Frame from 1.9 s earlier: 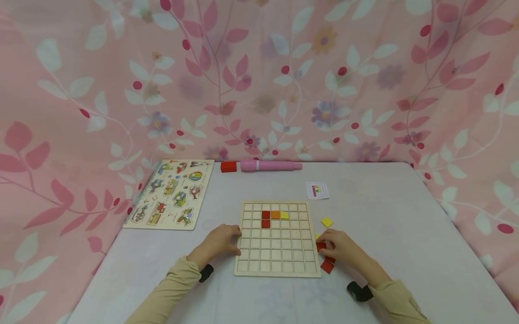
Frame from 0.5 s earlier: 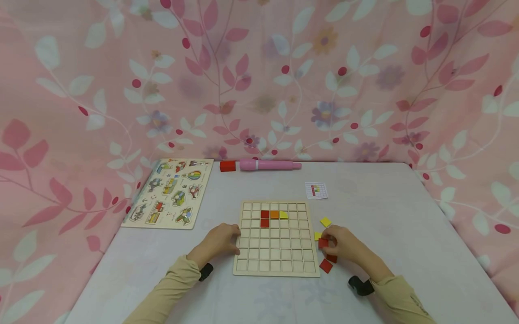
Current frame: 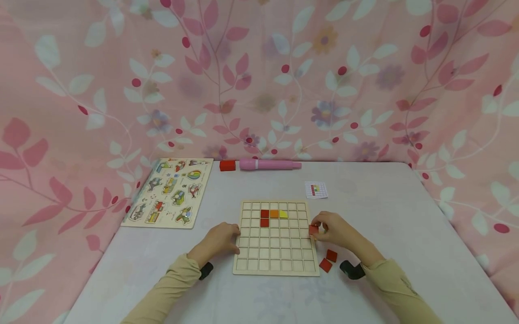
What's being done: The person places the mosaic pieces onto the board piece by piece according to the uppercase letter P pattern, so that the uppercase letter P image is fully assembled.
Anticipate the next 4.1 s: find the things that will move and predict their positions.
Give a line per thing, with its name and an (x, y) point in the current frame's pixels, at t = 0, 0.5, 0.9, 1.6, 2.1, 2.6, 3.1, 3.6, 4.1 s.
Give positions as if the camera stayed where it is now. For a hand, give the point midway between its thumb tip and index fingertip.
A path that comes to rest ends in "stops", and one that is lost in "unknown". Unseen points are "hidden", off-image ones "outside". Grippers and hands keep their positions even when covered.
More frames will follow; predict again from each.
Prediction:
red square tile: (313, 229) (295, 227) (280, 226) (265, 230) stops
right hand: (310, 233) (292, 230) (277, 228) (262, 233) (262, 235) (262, 235) (263, 234) (282, 232) (319, 242)

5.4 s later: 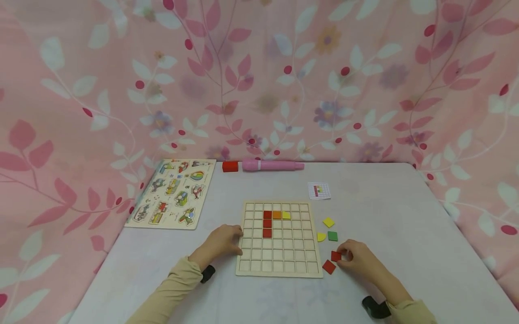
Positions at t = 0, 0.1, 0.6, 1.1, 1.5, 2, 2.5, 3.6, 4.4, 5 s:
red square tile: (336, 257) (336, 257) (334, 251) (323, 244) (315, 240) (298, 238) (281, 240) (269, 243) stops
right hand: (337, 260) (337, 260) (332, 255) (322, 248) (312, 244) (294, 242) (278, 244) (266, 246) (264, 246) (269, 241)

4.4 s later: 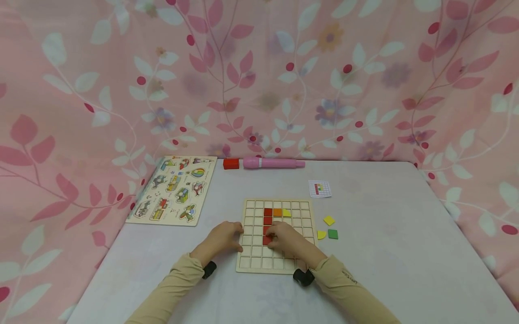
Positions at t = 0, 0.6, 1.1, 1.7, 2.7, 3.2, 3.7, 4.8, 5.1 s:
red square tile: (328, 265) (328, 265) (328, 265) (328, 265) (330, 263) (332, 262) (329, 257) (306, 245) (298, 244)
right hand: (264, 243) (269, 239) (291, 231) (321, 245) (328, 264) (331, 266) (327, 260) (302, 250) (294, 248)

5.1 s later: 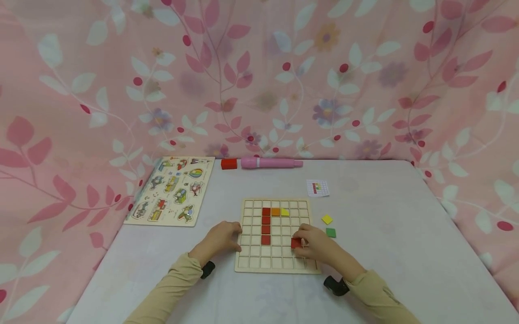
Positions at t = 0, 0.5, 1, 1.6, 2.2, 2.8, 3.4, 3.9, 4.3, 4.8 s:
red square tile: (296, 243) (284, 241) (275, 240) (268, 249) stops
right hand: (292, 247) (281, 244) (273, 243) (264, 254) (262, 254) (262, 255) (279, 237) (319, 226) (328, 233) (331, 235)

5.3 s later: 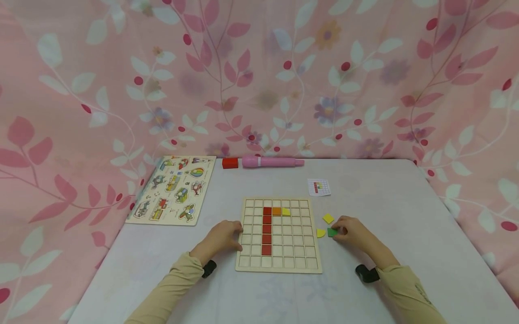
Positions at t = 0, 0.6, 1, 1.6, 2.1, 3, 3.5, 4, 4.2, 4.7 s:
green square tile: (332, 232) (331, 229) (322, 225) (302, 224) (286, 223) (278, 229) stops
right hand: (331, 235) (330, 232) (321, 228) (300, 227) (284, 226) (276, 232) (274, 231) (283, 224) (293, 221) (317, 227)

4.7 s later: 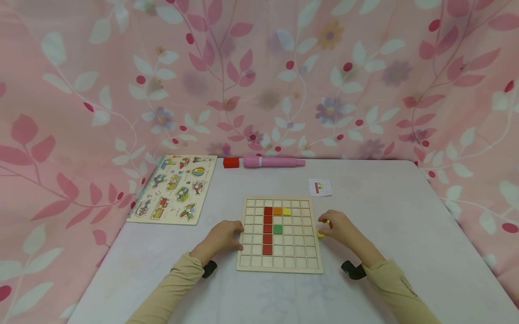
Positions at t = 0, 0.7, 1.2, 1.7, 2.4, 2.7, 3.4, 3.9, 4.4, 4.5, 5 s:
yellow quarter-circle tile: (321, 235) (321, 235) (322, 231) (322, 232) (321, 228) (316, 225) (302, 221) (289, 225) stops
right hand: (318, 228) (322, 235) (318, 235) (320, 236) (318, 231) (312, 227) (296, 224) (284, 229) stops

